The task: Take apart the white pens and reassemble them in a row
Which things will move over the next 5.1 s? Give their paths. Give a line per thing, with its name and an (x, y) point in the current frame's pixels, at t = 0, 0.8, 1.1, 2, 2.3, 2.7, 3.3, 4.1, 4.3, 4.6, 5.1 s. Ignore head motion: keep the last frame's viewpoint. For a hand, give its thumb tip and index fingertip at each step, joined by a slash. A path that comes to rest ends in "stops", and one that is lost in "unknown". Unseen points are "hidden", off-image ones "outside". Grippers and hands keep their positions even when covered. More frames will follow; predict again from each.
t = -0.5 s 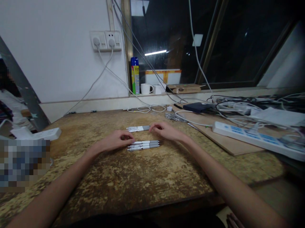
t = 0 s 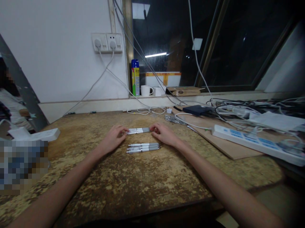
left hand: (128, 134)/(130, 133) (129, 136)/(132, 135) (128, 136)/(132, 133) (132, 137)/(132, 136) (129, 131)/(130, 131) (135, 136)/(136, 134) (136, 136)/(137, 136) (137, 133)/(138, 143) (136, 134)/(139, 136) stops
right hand: (154, 133)/(151, 131) (154, 133)/(150, 131) (154, 133)/(150, 131) (151, 132)/(150, 132) (148, 130)/(149, 128) (145, 134)/(146, 132) (150, 135)/(147, 136) (150, 134)/(146, 135) (144, 136)/(144, 134) (144, 133)/(143, 135) (142, 136)/(142, 135)

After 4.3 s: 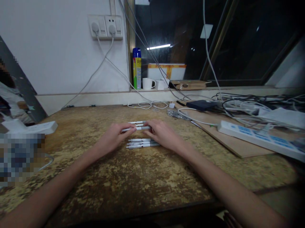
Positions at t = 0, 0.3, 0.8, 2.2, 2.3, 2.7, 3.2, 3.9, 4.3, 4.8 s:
white pen with grey grip: (138, 129) (138, 129) (138, 130) (139, 129) (139, 129) (139, 129) (137, 127) (130, 128) (130, 127) (121, 123)
thin pen ink refill: hidden hidden hidden hidden hidden hidden (144, 122) (139, 124) (141, 124) (143, 115)
left hand: (137, 129)/(139, 131) (136, 131)/(139, 131) (138, 131)/(141, 131) (137, 128)/(136, 139) (137, 128)/(136, 139) (136, 127)/(138, 138) (137, 128)/(141, 128) (133, 129)/(140, 125) (134, 129)/(140, 123) (128, 123)/(130, 120)
right hand: (145, 131)/(144, 130) (145, 128)/(143, 130) (143, 131)/(143, 130) (144, 129)/(146, 127) (144, 129)/(146, 127) (144, 129)/(146, 126) (148, 121)/(148, 118) (151, 118)/(151, 119) (148, 120)/(148, 126) (155, 113)/(155, 118)

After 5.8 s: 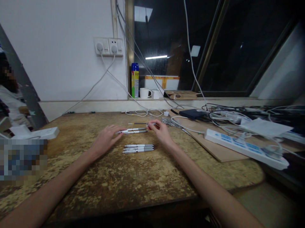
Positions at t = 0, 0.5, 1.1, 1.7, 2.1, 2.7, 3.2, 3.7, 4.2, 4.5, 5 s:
thin pen ink refill: (138, 124) (141, 122) (141, 125) (142, 125) (143, 124) (140, 123) (140, 124) (141, 127) (141, 126) (138, 130) (137, 131)
left hand: (124, 133)/(127, 130) (126, 134)/(129, 131) (128, 135)/(131, 133) (128, 135)/(131, 132) (127, 135)/(131, 132) (128, 134)/(131, 132) (127, 133)/(129, 131) (128, 132)/(131, 130) (127, 131)/(130, 130) (129, 133)/(133, 131) (130, 135)/(134, 132)
right hand: (148, 123)/(149, 124) (151, 121)/(150, 126) (152, 121)/(151, 128) (152, 121)/(152, 128) (152, 120)/(152, 127) (150, 122)/(149, 126) (149, 122)/(149, 126) (150, 121)/(151, 129) (150, 120)/(151, 128) (144, 126)/(145, 131) (145, 125)/(143, 131)

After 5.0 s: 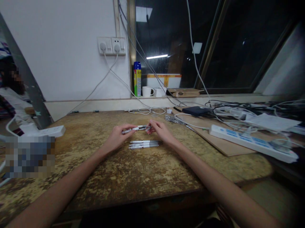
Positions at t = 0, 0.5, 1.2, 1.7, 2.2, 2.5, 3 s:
right hand: (150, 121)/(148, 127) (151, 121)/(150, 121) (143, 129)/(143, 128) (145, 126)/(142, 128) (144, 127)/(142, 129) stops

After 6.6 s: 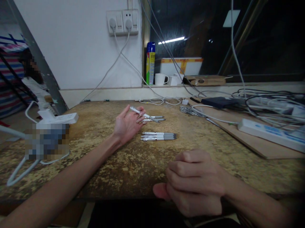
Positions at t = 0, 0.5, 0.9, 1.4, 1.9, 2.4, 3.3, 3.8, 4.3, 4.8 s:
white pen with grey grip: (142, 114) (140, 112) (141, 112) (152, 117) (156, 128) (159, 130) stops
left hand: (131, 105)/(141, 107) (130, 105)/(141, 107) (128, 104)/(140, 106) (139, 113)/(149, 113) (149, 129)/(149, 129) (150, 127)/(153, 130) (150, 120)/(149, 120) (149, 120)/(152, 119) (155, 122)/(156, 123) (152, 118)/(153, 126)

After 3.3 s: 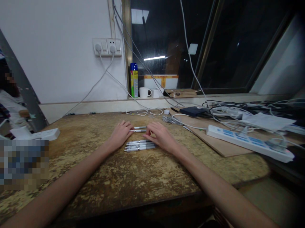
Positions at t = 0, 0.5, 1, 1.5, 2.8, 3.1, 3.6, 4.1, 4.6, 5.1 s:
right hand: (144, 136)/(148, 136) (145, 134)/(146, 131) (149, 134)/(147, 135) (149, 132)/(147, 134) (145, 134)/(144, 133) (145, 135)/(144, 133) (143, 135)/(143, 134) (143, 135)/(144, 135) (144, 134)/(142, 133) (147, 129)/(145, 128)

